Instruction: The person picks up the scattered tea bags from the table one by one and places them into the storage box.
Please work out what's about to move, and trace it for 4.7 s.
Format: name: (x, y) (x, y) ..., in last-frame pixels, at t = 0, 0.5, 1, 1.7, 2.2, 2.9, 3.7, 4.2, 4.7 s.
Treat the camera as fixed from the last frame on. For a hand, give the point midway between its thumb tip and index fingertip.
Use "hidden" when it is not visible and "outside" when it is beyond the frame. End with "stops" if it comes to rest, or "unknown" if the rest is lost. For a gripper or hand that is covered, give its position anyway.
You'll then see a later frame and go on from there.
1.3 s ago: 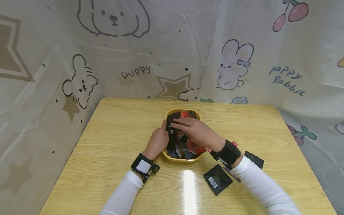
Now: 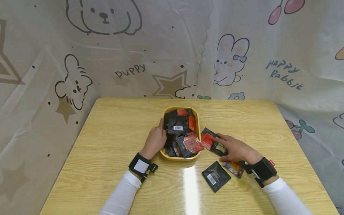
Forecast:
tea bag with pale yellow-green label: (219, 147) (222, 142) (216, 128) (173, 133) (176, 143) stops
tea bag with orange label: (234, 168) (234, 168) (234, 168) (234, 168) (234, 168) (234, 168) (242, 157) (233, 153) (222, 141)
right hand: (211, 146) (215, 139) (210, 127) (177, 134) (172, 143) (184, 136) (232, 157) (226, 152) (217, 145)

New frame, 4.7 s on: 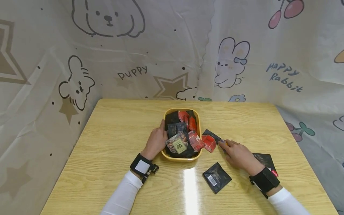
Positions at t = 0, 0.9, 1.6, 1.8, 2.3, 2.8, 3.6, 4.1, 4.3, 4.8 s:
tea bag with orange label: (222, 142) (217, 113) (179, 116) (176, 120) (179, 127) stops
black tea bag with barcode: (265, 163) (265, 163) (265, 163) (265, 163) (265, 163) (265, 163) (262, 160) (249, 139) (236, 122) (194, 113)
right hand: (218, 147) (212, 115) (178, 113) (173, 119) (182, 120) (231, 137) (251, 158) (240, 138) (226, 122) (189, 112)

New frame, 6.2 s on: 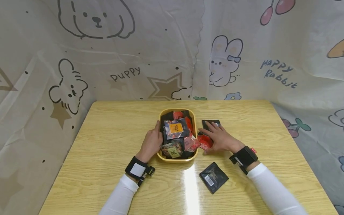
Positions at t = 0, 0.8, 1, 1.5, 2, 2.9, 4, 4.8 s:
black tea bag with barcode: (211, 124) (211, 124) (211, 124) (211, 124) (211, 124) (211, 124) (209, 119) (183, 119)
red and black tea bag: (205, 142) (204, 133) (206, 126) (181, 109) (171, 118) stops
right hand: (198, 139) (201, 133) (201, 126) (181, 111) (164, 123) (196, 115) (208, 119) (177, 119)

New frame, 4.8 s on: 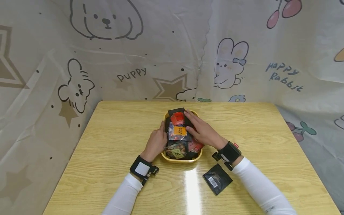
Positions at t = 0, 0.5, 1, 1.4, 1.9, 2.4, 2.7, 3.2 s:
black tea bag with barcode: (218, 179) (218, 179) (218, 179) (217, 179) (212, 167) (210, 125) (181, 117) (175, 125)
right hand: (182, 119) (189, 122) (208, 147) (210, 180) (208, 165) (207, 126) (181, 119) (169, 129)

